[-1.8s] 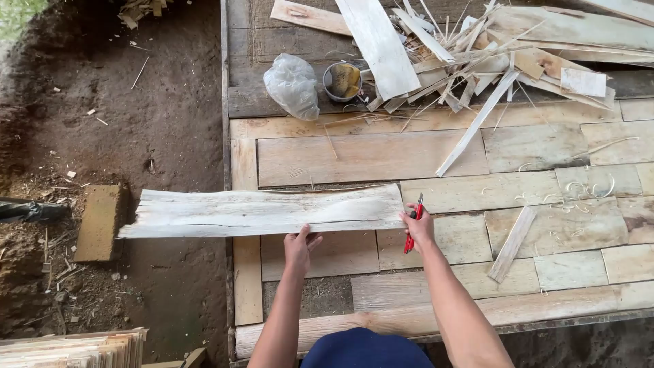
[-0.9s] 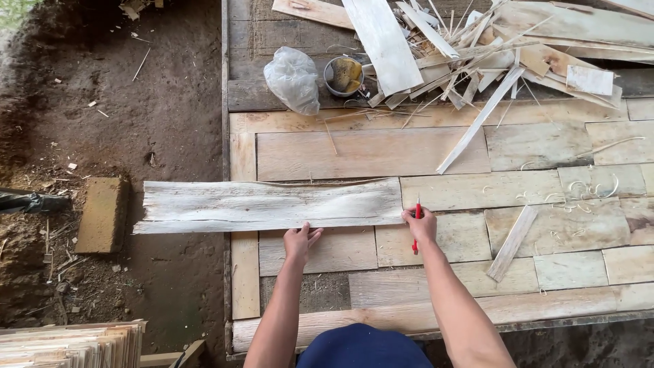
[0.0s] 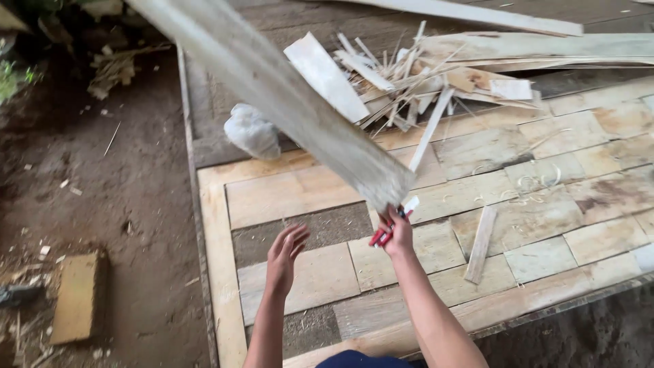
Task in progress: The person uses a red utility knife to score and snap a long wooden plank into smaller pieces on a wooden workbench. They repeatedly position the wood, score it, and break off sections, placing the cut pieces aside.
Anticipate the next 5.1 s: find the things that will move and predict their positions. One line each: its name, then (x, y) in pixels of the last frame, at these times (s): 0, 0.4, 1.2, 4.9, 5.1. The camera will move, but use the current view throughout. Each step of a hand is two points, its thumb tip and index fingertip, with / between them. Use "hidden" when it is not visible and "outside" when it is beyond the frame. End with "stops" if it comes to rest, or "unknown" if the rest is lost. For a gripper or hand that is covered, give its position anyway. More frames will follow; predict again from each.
red utility knife: (390, 227) (387, 197) (400, 222) hidden (448, 172)
cracked whitish wooden plank: (276, 97) (339, 60) stops
long pale wooden plank: (542, 47) (542, 47) (542, 47) (621, 9) (613, 18)
left hand: (292, 235)/(297, 223) (296, 279)/(304, 273) (407, 225)/(397, 228) unknown
right hand: (389, 204)/(392, 207) (377, 180)/(373, 188) (458, 227)/(451, 225) (528, 33)/(525, 33) (537, 58)/(537, 49)

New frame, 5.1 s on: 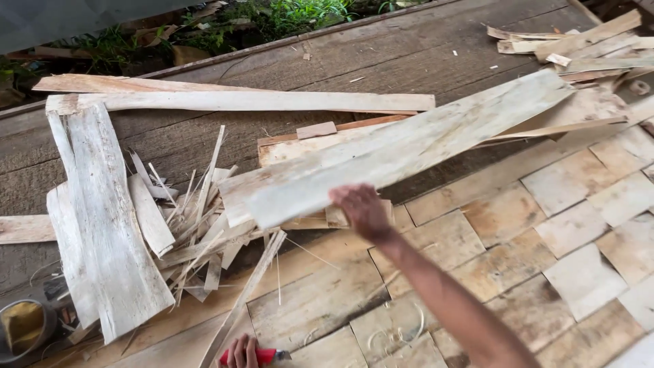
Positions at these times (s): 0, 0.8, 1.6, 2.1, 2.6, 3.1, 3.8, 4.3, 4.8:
red utility knife: (261, 357) (325, 362) outside outside outside outside outside outside outside
long pale wooden plank: (414, 148) (464, 340) outside hidden outside hidden outside outside outside
left hand: (262, 347)/(256, 338) outside outside outside outside outside outside outside outside
right hand: (339, 198)/(332, 192) outside outside outside outside outside outside outside outside

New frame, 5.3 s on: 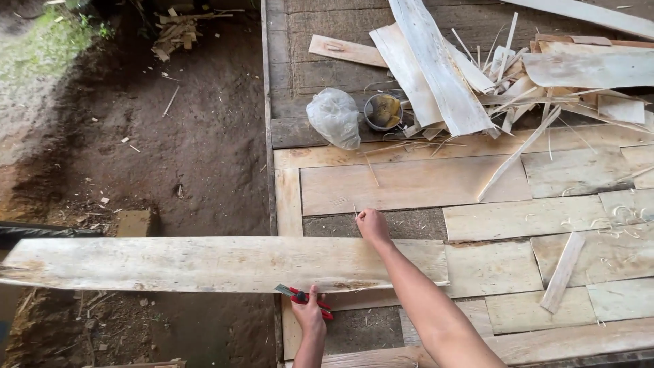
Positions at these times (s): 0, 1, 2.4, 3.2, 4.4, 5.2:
red utility knife: (302, 297) (298, 273) (310, 269) (312, 267) (292, 238) (318, 227)
long pale wooden plank: (220, 264) (241, 251) (246, 243) (244, 243) (227, 245) (224, 244)
tiny wood splinter: (356, 210) (383, 168) stops
left hand: (314, 285)/(307, 290) (306, 262)/(294, 264) (319, 258)/(314, 263) (324, 258)/(323, 266) (298, 243)/(292, 250) (291, 259)/(296, 236)
right hand: (358, 218)/(358, 224) (448, 245)/(447, 233) (442, 247)/(444, 233) (394, 253)/(390, 236) (285, 276)/(284, 265) (308, 236)/(319, 237)

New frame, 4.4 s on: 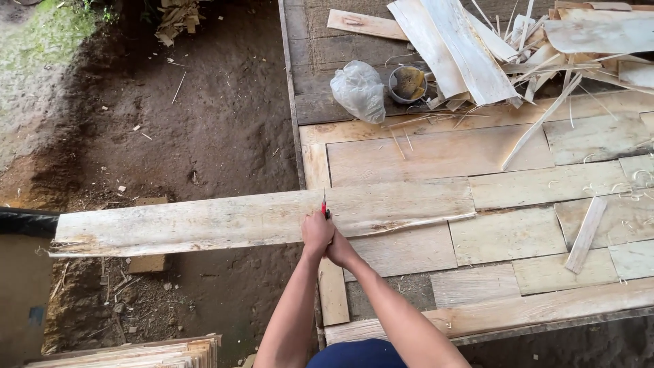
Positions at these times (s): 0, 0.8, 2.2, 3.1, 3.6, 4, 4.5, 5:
red utility knife: (325, 210) (352, 197) (454, 214) (451, 212) (355, 208) (338, 202) (336, 203) (338, 210)
long pale wooden plank: (264, 218) (261, 218) (265, 218) (270, 219) (259, 218) (255, 219) (248, 220) (242, 220)
left hand: (332, 214)/(325, 221) (326, 229)/(330, 207) (332, 230)/(331, 196) (331, 227)/(329, 200) (327, 224)/(328, 197) stops
right hand: (321, 245)/(319, 236) (343, 205)/(352, 207) (430, 219)/(441, 224) (429, 217)/(441, 223) (349, 205)/(352, 215) (337, 204)/(342, 213) (331, 208)/(336, 218) (332, 216)/(337, 226)

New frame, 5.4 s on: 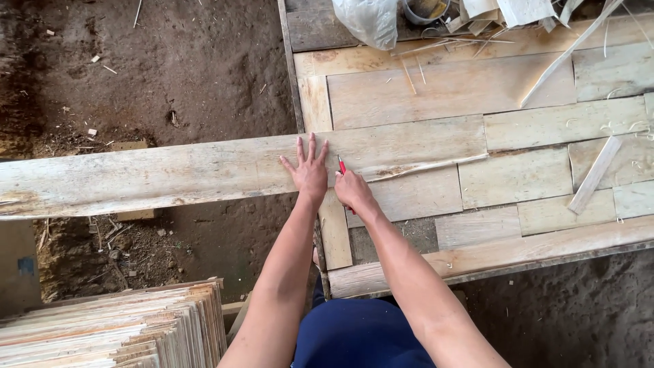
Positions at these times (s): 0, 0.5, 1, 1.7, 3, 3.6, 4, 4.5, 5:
red utility knife: (342, 171) (345, 191) (354, 207) (459, 245) (602, 207) (528, 206) (447, 227) (431, 225) (431, 230)
long pale wooden plank: (235, 169) (236, 167) (242, 168) (328, 167) (321, 227) (340, 218) stops
short narrow wooden strip: (595, 175) (595, 175) (595, 175) (595, 175) (610, 176) (496, 189) (409, 199) (388, 200) (391, 199)
left hand: (325, 171)/(327, 144) (325, 171)/(327, 144) (325, 172)/(318, 134) (339, 146)/(335, 140) (387, 189)/(382, 181) (392, 199)/(389, 185) (404, 195)/(400, 190) (386, 200)/(386, 195) (385, 191)/(405, 180)
right hand: (340, 174)/(344, 185) (340, 197)/(345, 206) (347, 211)/(348, 223) (454, 237)/(452, 238) (575, 207)/(585, 211) (515, 208)/(506, 211) (430, 245)/(436, 233) (413, 237)/(417, 231) (411, 248)/(415, 239)

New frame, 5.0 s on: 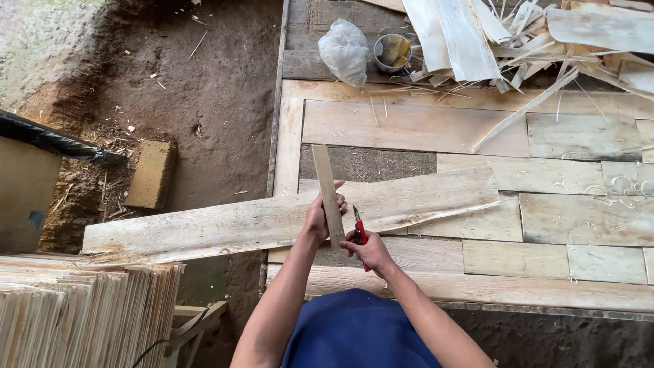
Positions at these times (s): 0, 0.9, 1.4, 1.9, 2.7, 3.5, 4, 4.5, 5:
red utility knife: (361, 233) (393, 228) (409, 199) (375, 236) (376, 231) stops
short narrow wooden strip: (328, 196) (340, 213) (353, 229) (354, 217) (352, 206) stops
left hand: (322, 187)/(343, 182) (311, 197)/(283, 184) (352, 225)/(349, 216) (348, 210)/(343, 206) (354, 228)/(351, 198) stops
right hand: (339, 245)/(347, 240) (378, 232)/(379, 229) (390, 202)/(391, 201) (361, 245)/(364, 240) stops

